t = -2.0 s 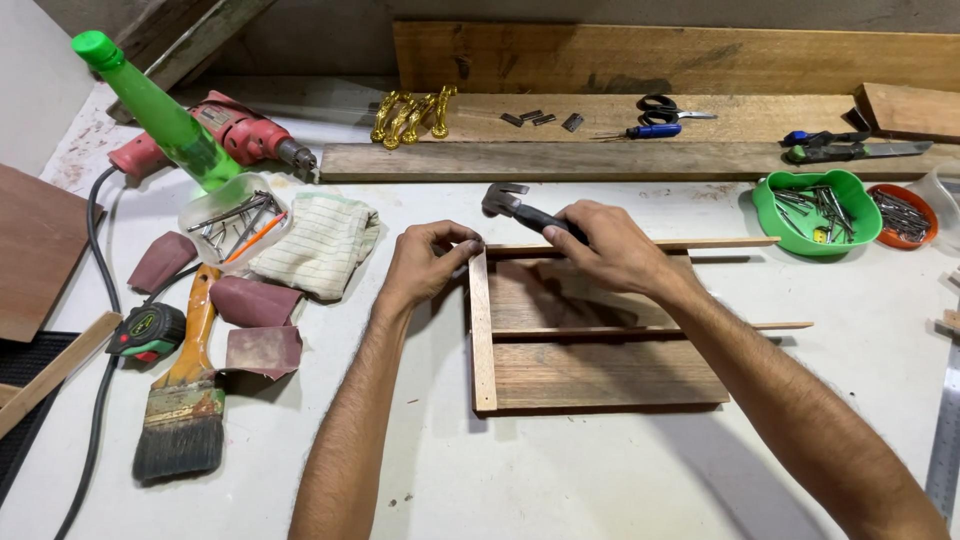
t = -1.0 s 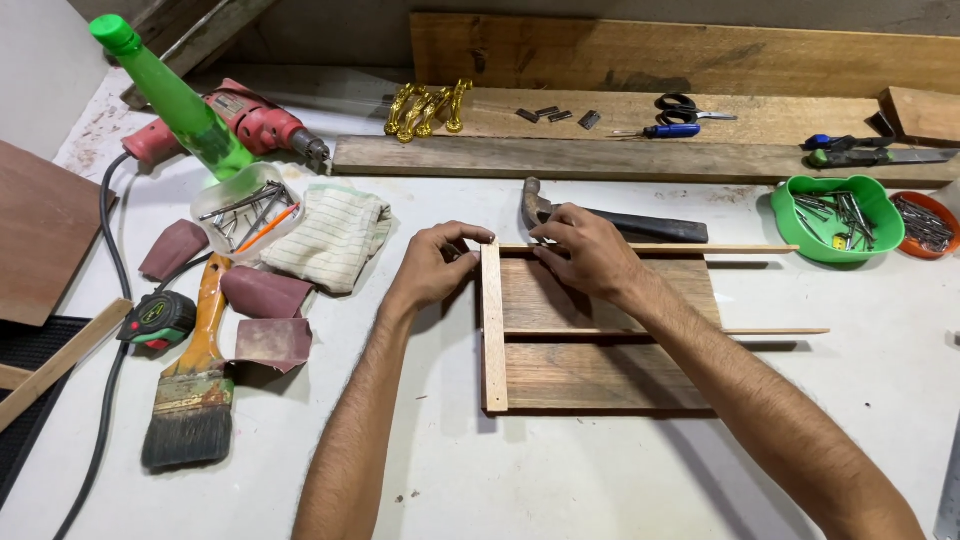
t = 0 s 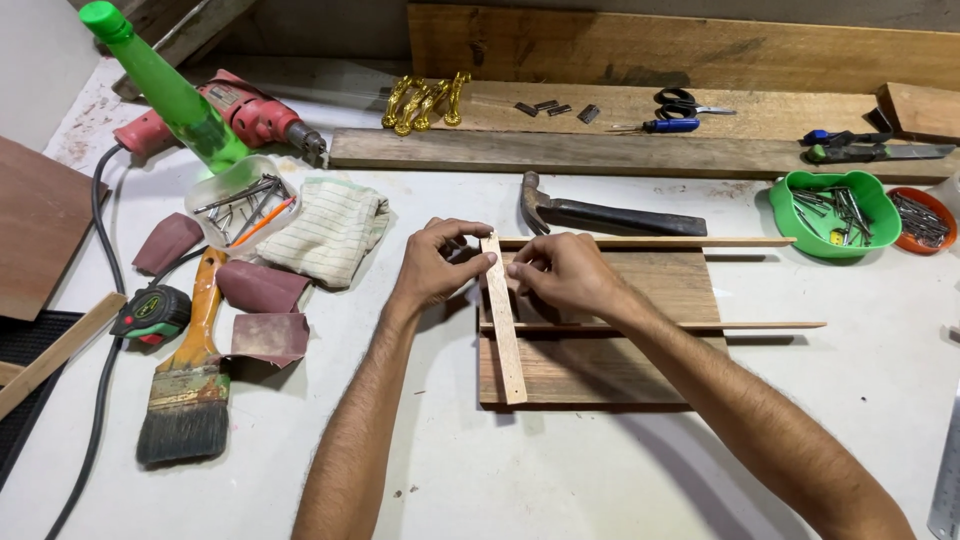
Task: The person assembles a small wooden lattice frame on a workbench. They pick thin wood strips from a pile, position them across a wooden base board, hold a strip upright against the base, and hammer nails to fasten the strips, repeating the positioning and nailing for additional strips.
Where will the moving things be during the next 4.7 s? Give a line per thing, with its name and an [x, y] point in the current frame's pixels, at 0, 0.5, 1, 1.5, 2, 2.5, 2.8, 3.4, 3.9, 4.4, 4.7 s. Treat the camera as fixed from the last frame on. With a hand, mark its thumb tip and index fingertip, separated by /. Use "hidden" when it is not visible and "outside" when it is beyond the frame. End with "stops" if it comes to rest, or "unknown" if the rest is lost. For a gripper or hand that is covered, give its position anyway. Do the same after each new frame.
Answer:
claw hammer with black handle: [612, 216] [612, 216] [610, 218] [614, 189] [583, 237] [576, 239] [570, 246] [574, 261] [575, 261] [581, 249] [578, 257]
left hand: [492, 262]/[487, 233] [492, 259]/[488, 231] [489, 261]/[485, 233] [485, 244]/[483, 233] [483, 237]/[483, 230] [484, 238]/[482, 230] [485, 237]/[478, 231] [490, 239]/[482, 231] [489, 242]/[482, 233] [486, 250]/[482, 228] [488, 254]/[483, 229]
right hand: [517, 269]/[519, 269] [500, 282]/[503, 287] [584, 231]/[588, 207] [578, 192]/[591, 182] [562, 226]/[550, 210] [561, 244]/[537, 202] [553, 252]/[525, 217] [557, 261]/[530, 228] [554, 263]/[529, 230] [563, 248]/[541, 213] [560, 258]/[535, 223]

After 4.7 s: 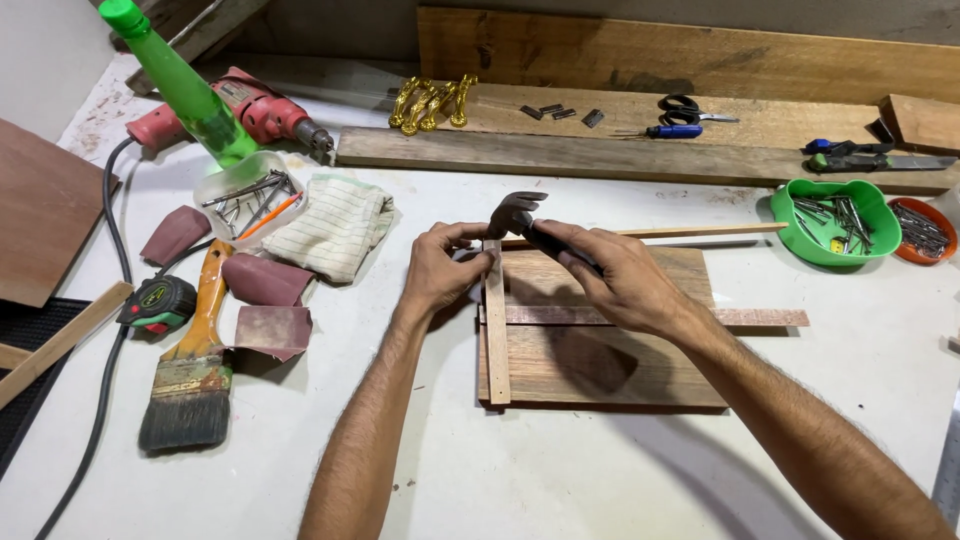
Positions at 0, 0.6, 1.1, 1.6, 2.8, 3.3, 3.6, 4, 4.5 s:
claw hammer with black handle: [582, 262] [586, 265] [681, 294] [892, 365] [907, 447] stops
short pale wood strip: [497, 320] [498, 320] [489, 327] [503, 320] [486, 327] [453, 307] stops
long thin wood strip: [642, 234] [642, 234] [627, 242] [627, 242] [629, 247] [692, 219] [737, 207] [756, 212] [763, 220]
left hand: [491, 258]/[487, 232] [492, 257]/[488, 234] [485, 242]/[482, 233] [622, 273]/[604, 256] [511, 272]/[476, 254] [487, 253]/[475, 257] [493, 249]/[489, 264] [488, 251]/[489, 265] [487, 242]/[493, 262]
right hand: [564, 263]/[539, 228] [563, 261]/[539, 224] [658, 266]/[646, 222] [850, 333]/[857, 315] [591, 270]/[590, 243] [584, 236]/[566, 224] [593, 237]/[575, 230] [597, 242]/[581, 235] [615, 242]/[596, 233]

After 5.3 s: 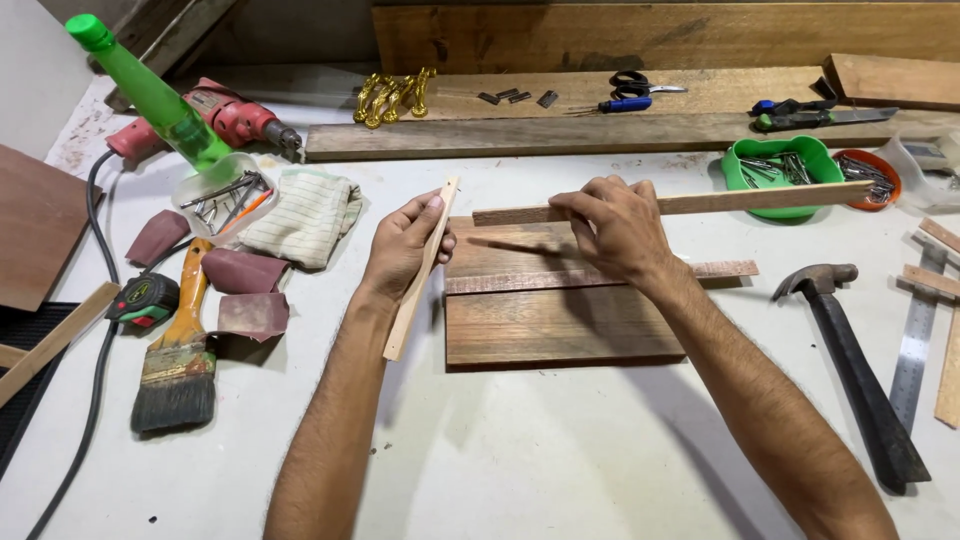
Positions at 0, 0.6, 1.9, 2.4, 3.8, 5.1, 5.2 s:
short pale wood strip: [423, 268] [448, 292] [635, 306] [737, 295] [809, 226] [456, 283] [456, 282]
long thin wood strip: [670, 206] [614, 233] [614, 233] [614, 233] [614, 233] [603, 222] [599, 218]
left hand: [439, 200]/[453, 192] [468, 220]/[478, 209] [715, 241]/[697, 219] [818, 249]/[811, 248] [831, 165]/[815, 158] [448, 237]/[438, 214] [449, 237]/[437, 211]
right hand: [567, 216]/[557, 206] [523, 219]/[515, 213] [729, 234]/[730, 220] [831, 244]/[839, 225] [826, 215]/[803, 200] [532, 226]/[525, 210] [528, 223]/[523, 209]

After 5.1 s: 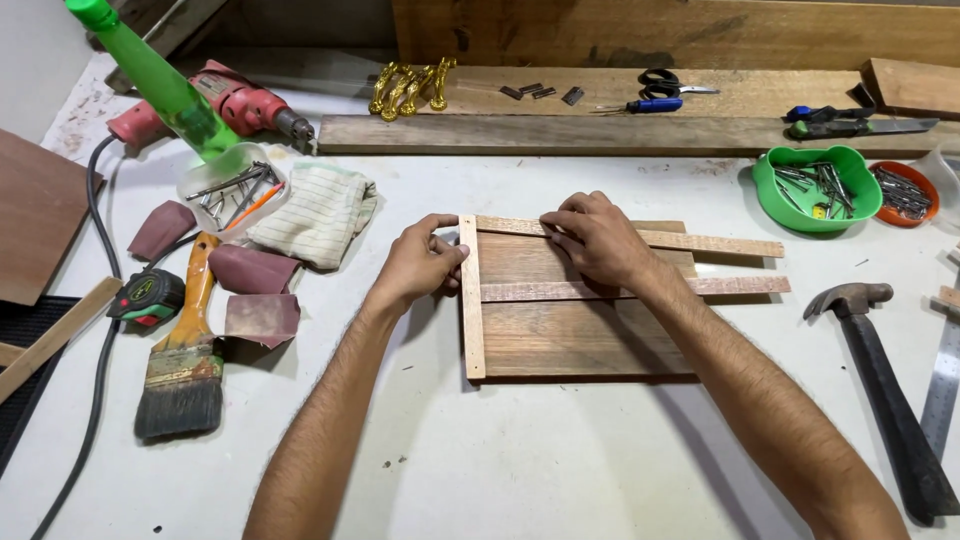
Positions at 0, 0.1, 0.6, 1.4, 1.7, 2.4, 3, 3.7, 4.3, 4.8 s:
long thin wood strip: [627, 237] [623, 232] [625, 230] [622, 228] [622, 228] [622, 228] [622, 228] [622, 228] [626, 212] [616, 209]
long thin wood strip with reddish face: [630, 288] [630, 288] [630, 288] [633, 292] [639, 303] [650, 284] [626, 237] [620, 241] stops
left hand: [465, 250]/[455, 223] [465, 249]/[453, 220] [468, 249]/[459, 219] [468, 253]/[458, 224] [467, 257]/[459, 228] [467, 267]/[453, 234] [481, 270]/[463, 236] [483, 269]/[462, 241] [449, 221]/[452, 203] [473, 260]/[460, 234]
right hand: [552, 240]/[546, 221] [549, 237]/[543, 220] [548, 233]/[539, 218] [528, 304]/[523, 284] [545, 315]/[533, 295] [563, 280]/[559, 266] [533, 243]/[528, 226] [534, 248]/[527, 230] [579, 211]/[568, 201] [543, 259]/[529, 234]

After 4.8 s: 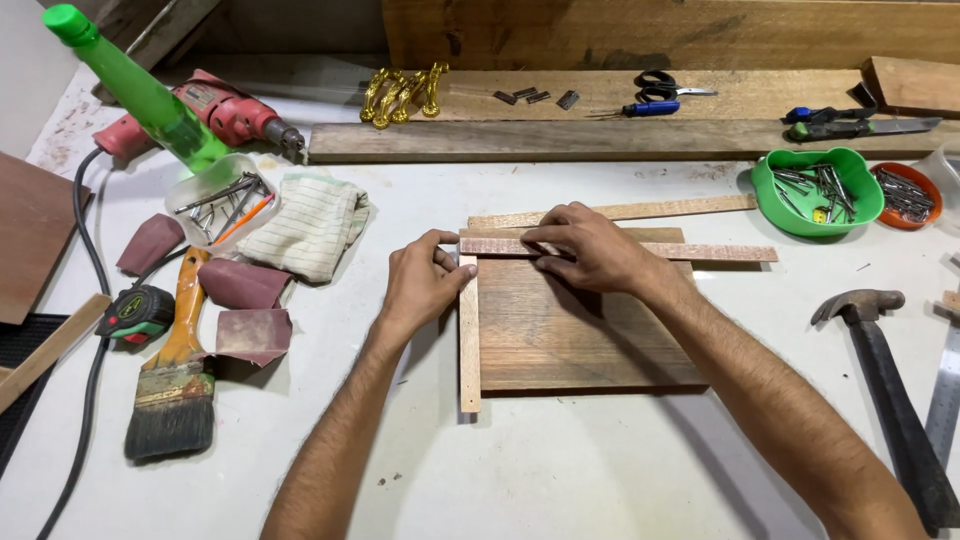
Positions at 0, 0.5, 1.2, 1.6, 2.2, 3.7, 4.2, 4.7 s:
claw hammer with black handle: [893, 397] [893, 397] [893, 397] [893, 397] [893, 397] [893, 397] [893, 397] [922, 373]
short pale wood strip: [468, 326] [468, 318] [469, 316] [471, 318] [473, 315] hidden [471, 303] [471, 303]
left hand: [470, 269]/[456, 243] [469, 260]/[455, 237] [470, 254]/[457, 240] [471, 255]/[458, 241] [470, 240]/[448, 224] [859, 261]/[858, 257] [897, 250]/[886, 226] [920, 209]/[928, 205]
right hand: [542, 266]/[527, 241] [537, 258]/[522, 236] [538, 251]/[526, 230] [538, 254]/[524, 231] [597, 250]/[591, 207] [934, 270]/[932, 260] [913, 330]/[928, 337] [909, 315]/[905, 334]

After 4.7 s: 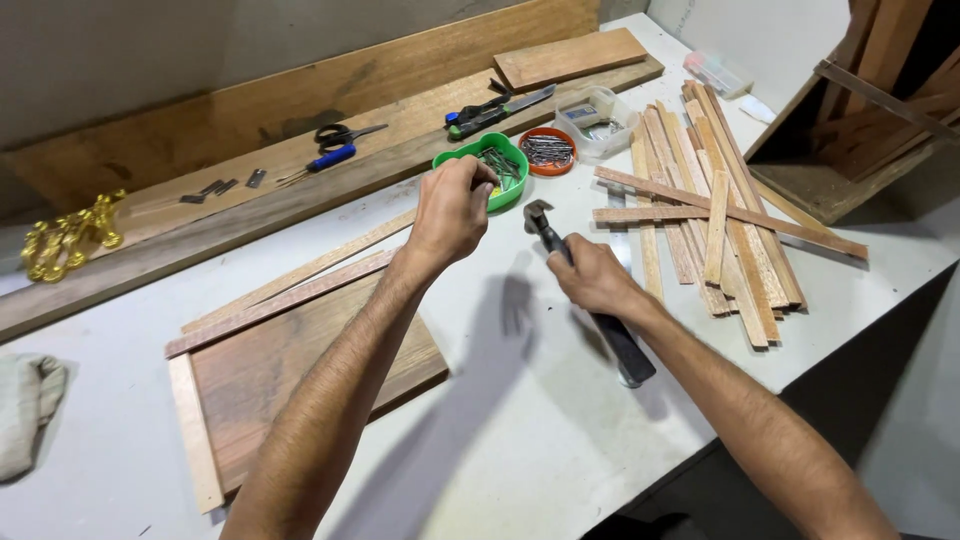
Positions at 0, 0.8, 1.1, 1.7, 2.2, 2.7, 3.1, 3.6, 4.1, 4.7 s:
claw hammer with black handle: [590, 293] [302, 315] [282, 311] [276, 313] [278, 312] [300, 320] [324, 353] stops
long thin wood strip with reddish face: [285, 301] [285, 301] [314, 287] [316, 284] [316, 287] [304, 293] [304, 293] [318, 282] stops
left hand: [487, 184]/[489, 179] [118, 347]/[117, 344] [134, 349]/[138, 345] [159, 351]/[166, 346] [161, 347]/[170, 343] [131, 353]/[140, 346] [135, 360]/[144, 354] [130, 365]/[139, 360] [165, 386]/[158, 380] [191, 382]/[175, 375]
right hand: [553, 256]/[565, 269] [251, 320]/[271, 310] [254, 313]/[253, 303] [258, 316]/[253, 307] [258, 318]/[251, 307] [263, 345]/[273, 323] [285, 367]/[293, 342] [274, 287]/[264, 286] [277, 319]/[269, 302] [279, 324]/[271, 307]

